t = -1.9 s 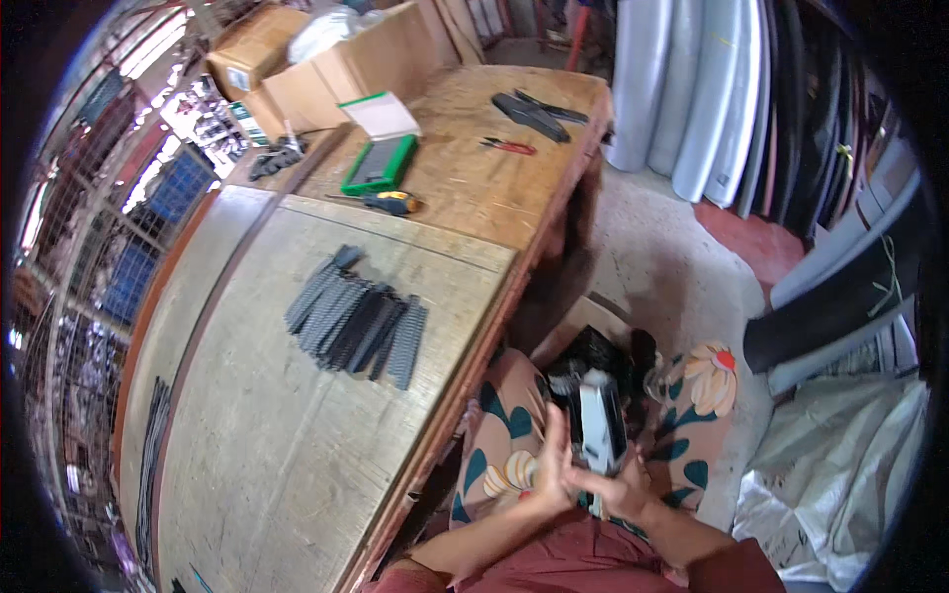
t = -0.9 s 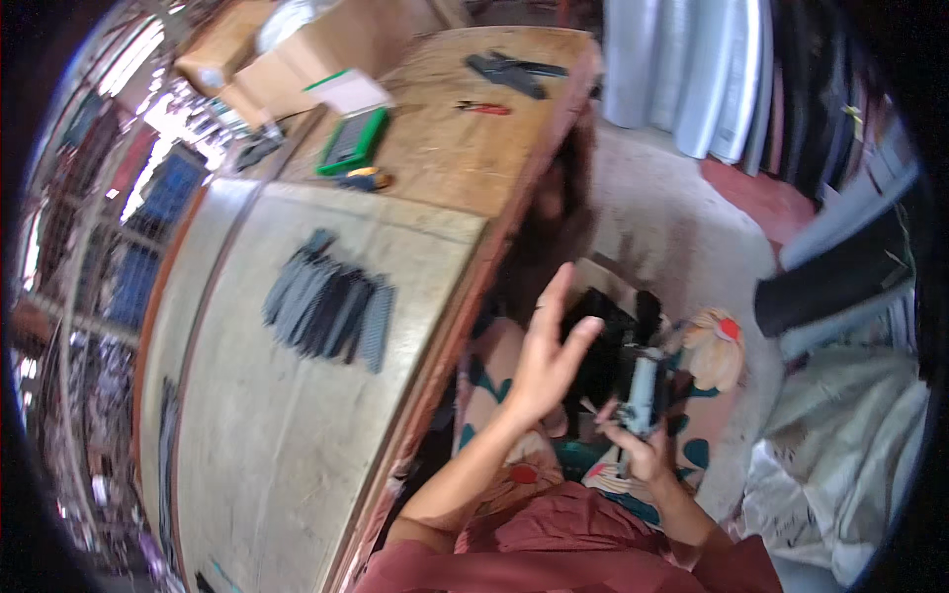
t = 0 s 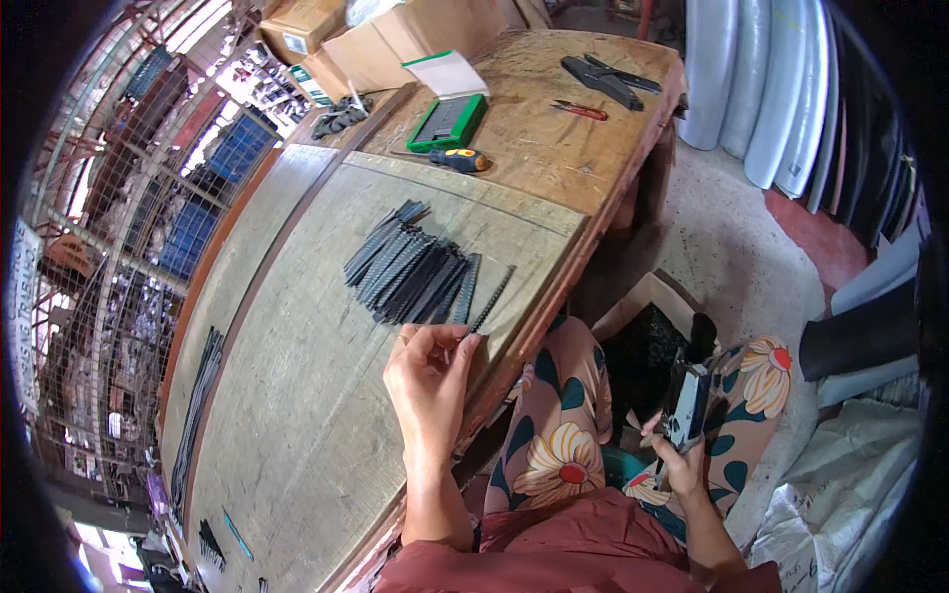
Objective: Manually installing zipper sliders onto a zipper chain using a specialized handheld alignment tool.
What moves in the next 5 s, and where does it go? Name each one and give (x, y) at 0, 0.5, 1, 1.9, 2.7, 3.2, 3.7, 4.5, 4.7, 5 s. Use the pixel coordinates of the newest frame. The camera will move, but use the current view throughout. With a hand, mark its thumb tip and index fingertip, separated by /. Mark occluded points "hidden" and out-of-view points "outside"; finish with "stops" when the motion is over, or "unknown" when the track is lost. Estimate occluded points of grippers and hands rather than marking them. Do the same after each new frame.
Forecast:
grey and black metal staple gun: (685, 405) (720, 341) (701, 337) (673, 380) (672, 369) (647, 414) (638, 430) (643, 435) (642, 437) (648, 429)
black patterned strap strip: (494, 298) (645, 397) (651, 408) (632, 387) (632, 388) (610, 382) (606, 393) (613, 395) (617, 388) (629, 380)
left hand: (476, 344)/(463, 333) (617, 432)/(619, 422) (633, 439)/(637, 426) (617, 384)/(620, 382) (620, 396)/(621, 390) (600, 387)/(600, 382) (595, 407)/(595, 398) (569, 367)/(584, 374) (583, 392)/(627, 399) (598, 398)/(641, 394)
right hand: (656, 435)/(655, 422) (663, 374)/(671, 361) (655, 374)/(662, 361) (634, 416)/(646, 386) (634, 404)/(644, 385) (651, 442)/(668, 403) (670, 454)/(678, 416) (652, 463)/(667, 430) (602, 486)/(612, 453) (602, 475)/(612, 436)

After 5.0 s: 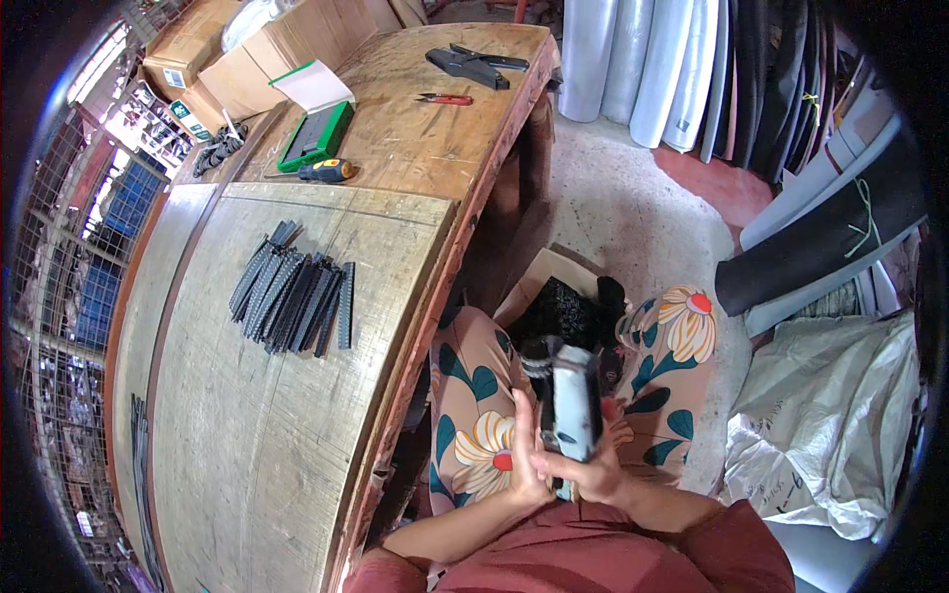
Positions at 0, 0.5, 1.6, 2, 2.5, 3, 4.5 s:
grey and black metal staple gun: (572, 403) (568, 380) (586, 402) (579, 408) stops
black patterned strap strip: (537, 359) (533, 325) (536, 338) (540, 335) (538, 349) (544, 360) (546, 364)
left hand: (512, 384)/(557, 370) (518, 329)/(533, 304) (522, 331)/(534, 311) (535, 346)/(543, 307) (528, 361)/(542, 316) (537, 378)/(550, 329) (544, 379)/(555, 334)
right hand: (536, 460)/(536, 418) (547, 427)/(552, 408) (569, 438)/(571, 402) (565, 444)/(566, 419) (562, 446)/(565, 413) (563, 443)/(564, 404) (564, 438)/(566, 411)

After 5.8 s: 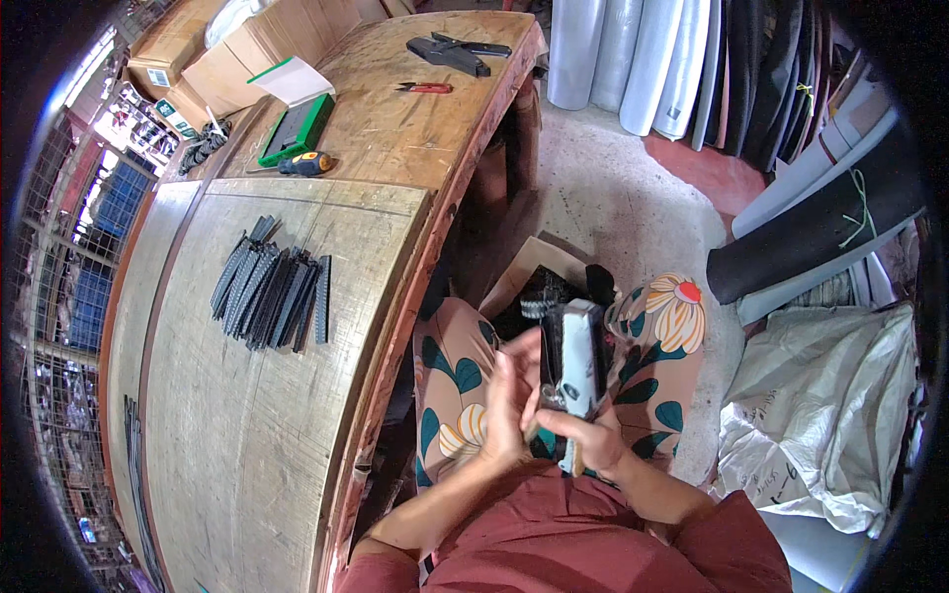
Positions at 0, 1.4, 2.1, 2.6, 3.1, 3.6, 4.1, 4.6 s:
grey and black metal staple gun: (575, 360) (600, 360) (579, 373) (619, 289) (606, 281) (572, 324) (574, 407) (584, 399)
black patterned strap strip: (322, 298) (322, 298) (346, 298) (534, 361) (562, 362) (474, 379) (486, 391) (513, 386)
left hand: (497, 354)/(539, 334) (324, 341)/(306, 330) (337, 336)/(324, 336) (504, 403)/(506, 383) (538, 418)/(533, 411) (484, 382)/(477, 376) (481, 384)/(485, 376) (504, 379)/(506, 375)
right hand: (537, 416)/(539, 401) (575, 387)/(572, 379) (556, 407)/(554, 393) (557, 338)/(561, 320) (569, 325)/(567, 306) (541, 368)/(537, 335) (515, 416)/(511, 397) (531, 414)/(534, 389)

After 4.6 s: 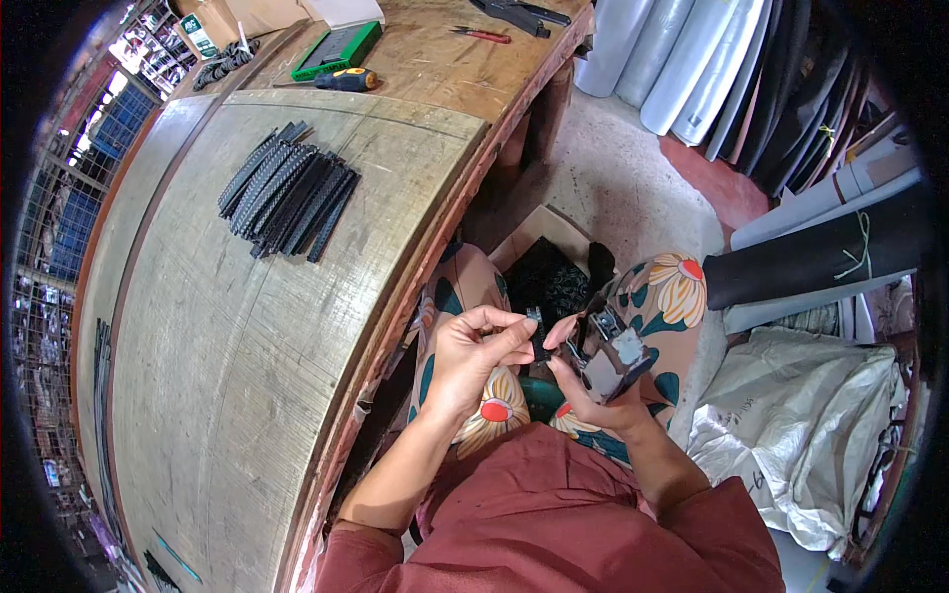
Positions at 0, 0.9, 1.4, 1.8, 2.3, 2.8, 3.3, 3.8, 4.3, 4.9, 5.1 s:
grey and black metal staple gun: (608, 354) (594, 308) (595, 314) (568, 372) (566, 374) (571, 364) (575, 364) (577, 329) (594, 344) (610, 346) (608, 348)
black patterned strap strip: (537, 332) (543, 322) (533, 320) (509, 325) (524, 332) (534, 326) (536, 314) (547, 275) (562, 261) (576, 260) (574, 259)
left hand: (527, 325)/(528, 321) (535, 336)/(534, 329) (522, 330)/(521, 324) (501, 339)/(499, 328) (516, 351)/(516, 341) (516, 341)/(519, 332) (547, 365)/(572, 338) (532, 277)/(546, 249) (548, 256)/(564, 236) (561, 257)/(571, 240) (556, 255)/(568, 243)
right hand: (550, 365)/(559, 338) (555, 342)/(563, 315) (555, 350)/(565, 320) (600, 397)/(599, 346) (606, 395)/(602, 346) (601, 386)/(604, 346) (542, 429)/(539, 376) (556, 377)/(559, 357) (572, 378)/(575, 345) (581, 376)/(586, 357) (578, 378)/(583, 357)

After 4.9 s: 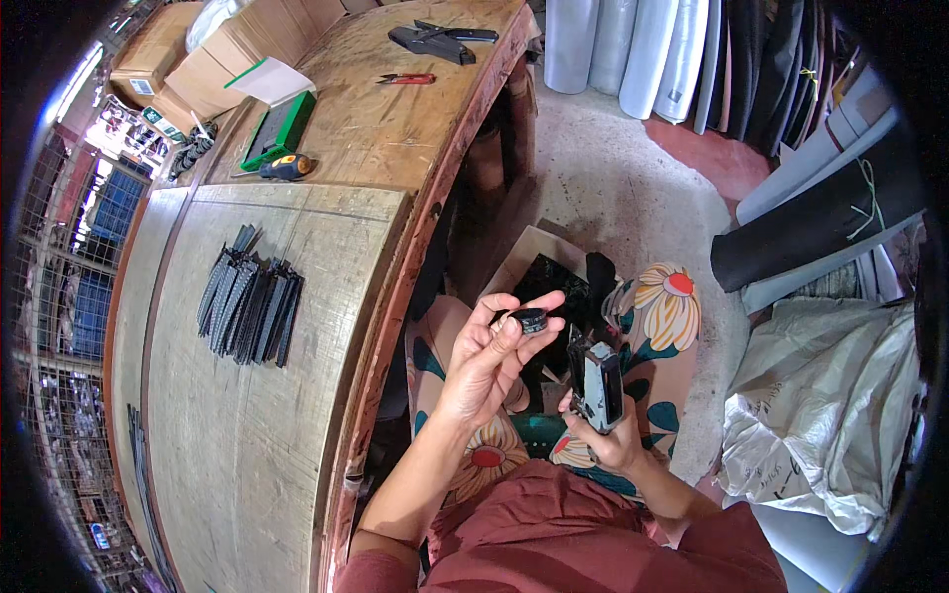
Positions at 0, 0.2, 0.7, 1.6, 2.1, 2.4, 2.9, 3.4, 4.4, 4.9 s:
grey and black metal staple gun: (596, 384) (595, 385) (608, 367) (601, 370) (597, 334) (609, 306) (568, 314) (589, 395) (556, 364) (552, 363)
black patterned strap strip: (289, 322) (289, 322) (289, 322) (298, 316) (482, 362) (527, 380) (542, 414) (510, 384) (514, 377) (514, 375)
left hand: (510, 321)/(521, 297) (505, 320)/(518, 302) (484, 297)/(470, 264) (291, 360)/(283, 350) (462, 413)/(463, 389) (504, 427)/(510, 411) (524, 432)/(526, 421) (494, 375)/(495, 366) (503, 385)/(506, 378) (504, 387)/(505, 379)
right hand: (569, 419)/(572, 399) (566, 420)/(570, 398) (573, 398)/(575, 384) (573, 401)/(571, 386) (547, 379)/(545, 363) (543, 354)/(552, 332) (531, 367)/(537, 353) (534, 409)/(537, 380) (525, 401)/(533, 370) (523, 402)/(531, 366)

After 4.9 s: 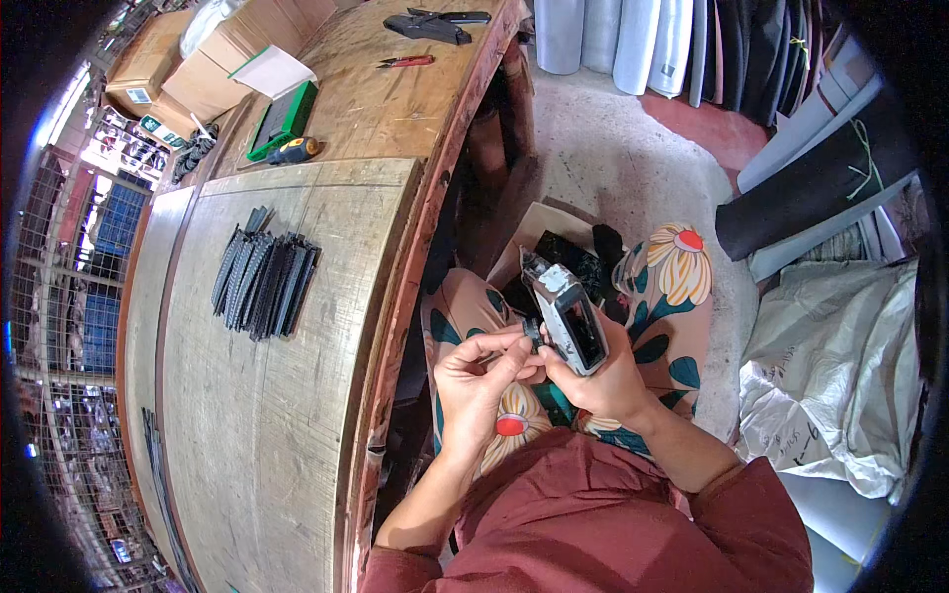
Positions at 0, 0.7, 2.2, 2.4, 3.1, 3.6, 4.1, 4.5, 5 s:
grey and black metal staple gun: (568, 316) (577, 307) (567, 373) (566, 363) (566, 356) (569, 334) (596, 346) (595, 350) (580, 364)
black patterned strap strip: (531, 332) (534, 333) (512, 346) (513, 345) (521, 311) (515, 274) (524, 270) (525, 297) (537, 309)
left hand: (522, 345)/(522, 337) (528, 347)/(523, 338) (506, 368)/(503, 356) (492, 359)/(493, 351) (513, 350)/(563, 327) (497, 282)/(511, 253) (509, 277)/(518, 249) (504, 284)/(515, 274) (532, 318)/(535, 277)
right hand: (543, 358)/(548, 321) (546, 356)/(548, 316) (614, 377)/(604, 336) (614, 375)/(606, 336) (539, 418)/(536, 364) (554, 384)/(558, 362) (576, 389)/(579, 368) (577, 389)/(577, 360) (564, 407)/(564, 383)

